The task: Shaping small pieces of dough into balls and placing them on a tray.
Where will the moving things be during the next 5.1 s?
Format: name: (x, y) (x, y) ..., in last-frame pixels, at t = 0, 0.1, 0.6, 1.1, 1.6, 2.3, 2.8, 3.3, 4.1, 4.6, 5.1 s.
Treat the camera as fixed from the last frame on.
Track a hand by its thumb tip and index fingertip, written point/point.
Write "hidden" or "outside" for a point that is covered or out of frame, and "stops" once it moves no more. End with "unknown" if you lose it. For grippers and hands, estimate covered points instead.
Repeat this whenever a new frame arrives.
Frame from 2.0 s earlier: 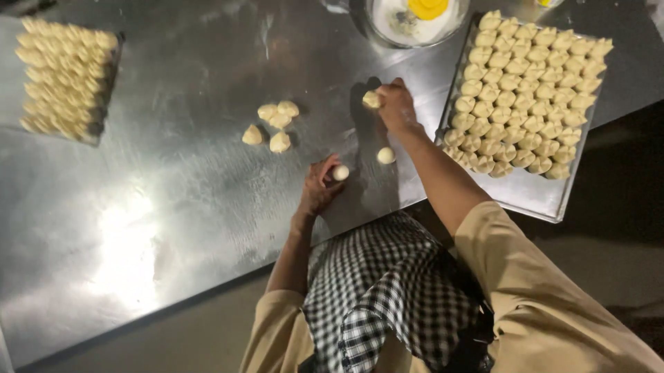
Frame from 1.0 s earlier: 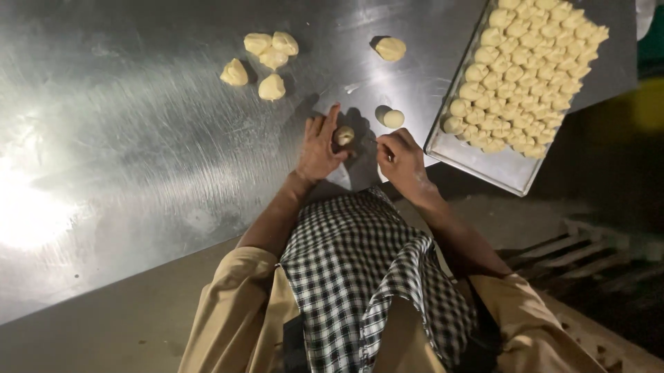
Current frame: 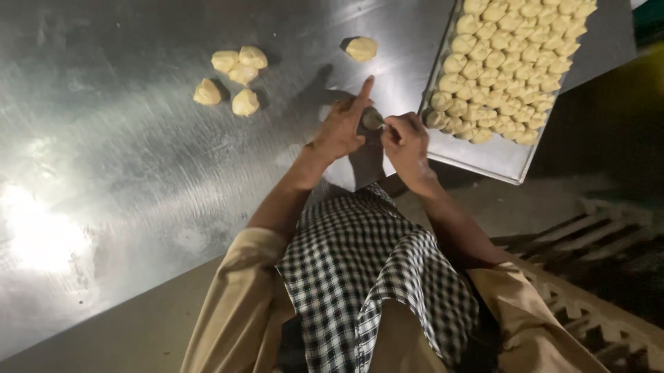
razor blade: (382, 125) (384, 126) (393, 130) (367, 87) (342, 45) stops
small dough ball: hidden hidden hidden hidden (368, 124) (526, 178) (504, 148) (495, 142) stops
small dough ball: (371, 119) (370, 118) (370, 125) (365, 122) (326, 143) (422, 140) (478, 139) stops
small dough ball: (245, 103) (245, 103) (245, 103) (245, 103) (245, 103) (245, 103) (245, 103) (245, 103) (333, 167) (286, 95) hidden
left hand: (364, 138)/(366, 78) (365, 128)/(376, 73) (368, 132)/(379, 77) (366, 134)/(372, 73) (329, 153)/(330, 125) (486, 153)/(497, 145) (465, 149)/(482, 122) (286, 138)/(276, 122) (220, 181)/(207, 168) (220, 128)/(205, 121) (226, 225)/(209, 213)
right hand: (389, 127)/(388, 119) (383, 123)/(382, 114) (398, 136)/(399, 127) (399, 132)/(398, 124) (348, 96)/(358, 70) (507, 179)/(529, 170) (488, 157)/(512, 142) (460, 137)/(466, 126) (323, 172)/(324, 159) (281, 102)/(290, 92) (325, 173)/(320, 162)

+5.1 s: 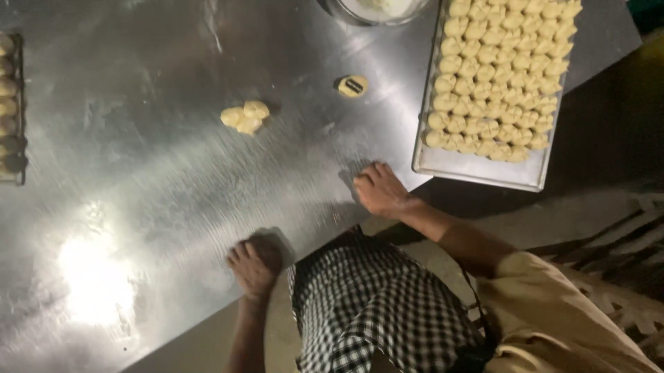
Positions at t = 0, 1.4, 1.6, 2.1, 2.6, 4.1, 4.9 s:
razor blade: (354, 85) (354, 85) (354, 85) (354, 85) (354, 85) (354, 85) (339, 70)
left hand: (271, 250)/(255, 241) (264, 139)/(255, 133) (278, 202)/(270, 195) (230, 149)/(223, 146) (256, 219)/(245, 212) (263, 167)/(256, 162) (299, 166)/(288, 137)
right hand: (355, 192)/(350, 182) (287, 106)/(287, 99) (320, 169)/(315, 160) (307, 113)/(308, 111) (347, 170)/(343, 162) (311, 143)/(305, 135) (332, 88)/(331, 63)

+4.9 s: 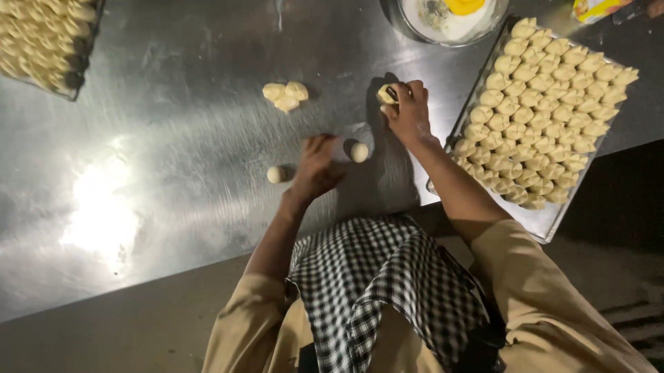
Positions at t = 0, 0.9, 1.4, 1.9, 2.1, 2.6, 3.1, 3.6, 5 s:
razor blade: (392, 93) (370, 136) (358, 160) (382, 183) (390, 186) (341, 180) (360, 188) (338, 190) (402, 85)
small dough ball: (276, 174) (276, 174) (276, 174) (276, 174) (293, 174) (330, 180) (323, 183) (330, 184) (490, 185)
small dough ball: (359, 152) (348, 161) (343, 162) (336, 165) (336, 165) (336, 165) (336, 165) (336, 165) (575, 215)
left hand: (337, 169)/(337, 139) (348, 167)/(356, 128) (349, 170)/(347, 124) (339, 183)/(339, 136) (303, 182)/(296, 148) (321, 189)/(328, 148) (329, 192)/(326, 152) (329, 184)/(324, 149) (456, 195)/(470, 179)
right hand: (387, 107)/(394, 84) (360, 162)/(358, 155) (365, 164)/(364, 157) (390, 188)/(388, 181) (396, 191)/(398, 185) (345, 184)/(343, 178) (363, 196)/(361, 189) (346, 193)/(344, 188) (554, 215)/(569, 211)

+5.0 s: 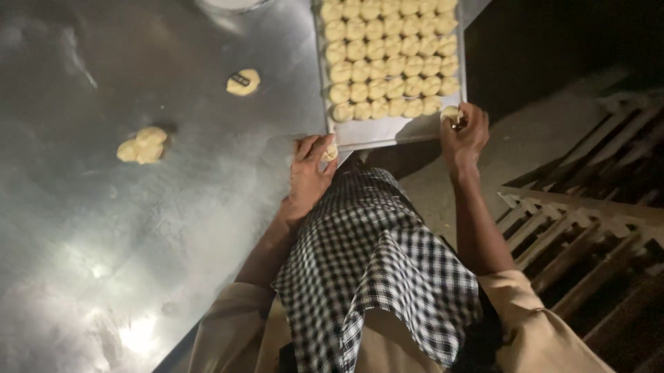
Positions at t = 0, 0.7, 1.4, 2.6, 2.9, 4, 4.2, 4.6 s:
small dough ball: (329, 151) (357, 121) (230, 186) stops
small dough ball: (451, 115) (438, 103) stops
small dough ball: (151, 139) (151, 139) (130, 148) (213, 153) (223, 157) (263, 171) (248, 177) (207, 194)
left hand: (334, 161)/(332, 141) (346, 138)/(339, 109) (193, 255)/(178, 243) (186, 199)/(172, 198) (208, 251)/(192, 247) (179, 265)/(165, 258) (161, 231)/(148, 224) (205, 226)/(199, 223)
right hand: (444, 119)/(455, 107) (451, 108)/(457, 90) (146, 154)/(92, 136) (208, 162)/(207, 150) (258, 202)/(249, 196) (261, 177)/(253, 169) (223, 155)/(217, 148) (213, 195)/(202, 187)

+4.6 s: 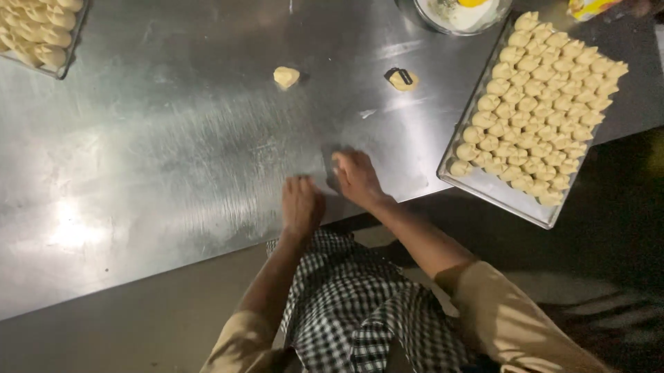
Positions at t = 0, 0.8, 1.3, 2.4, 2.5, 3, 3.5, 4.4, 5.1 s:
razor blade: (406, 77) (406, 77) (406, 77) (406, 77) (406, 77) (406, 77) (425, 89) hidden (394, 167)
small dough ball: (337, 164) (344, 136) (380, 134) (366, 128) (361, 155) (371, 153) (381, 150) (370, 164) (365, 167)
left hand: (313, 189)/(307, 183) (307, 159)/(302, 151) (270, 152)/(263, 145) (314, 148)/(308, 139) (320, 166)/(315, 156) (317, 148)/(311, 139) (374, 167)/(370, 138) (370, 171)/(374, 132) (368, 180)/(367, 130)
right hand: (344, 168)/(340, 156) (344, 140)/(344, 129) (377, 133)/(377, 126) (368, 130)/(369, 120) (358, 151)/(359, 144) (381, 123)/(388, 117) (424, 97)/(436, 82) (385, 169)/(382, 160) (400, 172)/(399, 165)

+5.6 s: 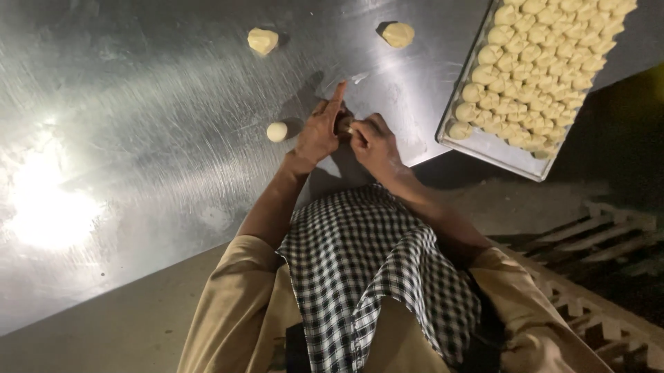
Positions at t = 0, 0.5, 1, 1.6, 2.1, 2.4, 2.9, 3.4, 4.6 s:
razor blade: (351, 127) (387, 147) (363, 145) (336, 143) (389, 78) (419, 41) (386, 29) stops
small dough ball: (345, 126) (359, 121) (359, 121) (359, 121) (359, 121) (359, 121) (356, 124) (517, 161) (488, 134)
small dough ball: (277, 132) (300, 128) (314, 138) (314, 144) (318, 140) (323, 142) (326, 136) (505, 144) (471, 129)
left hand: (344, 126)/(340, 82) (300, 138)/(302, 101) (310, 148)/(315, 98) (317, 161)/(312, 105) (321, 155)/(311, 102) (328, 160)/(315, 110) (333, 145)/(329, 121) (485, 151)/(504, 133) (242, 184)/(231, 180)
right hand: (356, 133)/(355, 123) (391, 152)/(393, 145) (327, 142)/(323, 134) (343, 150)/(340, 141) (370, 135)/(367, 128) (422, 48)/(424, 41) (355, 132)/(355, 111) (501, 166)/(524, 151) (353, 131)/(346, 109)

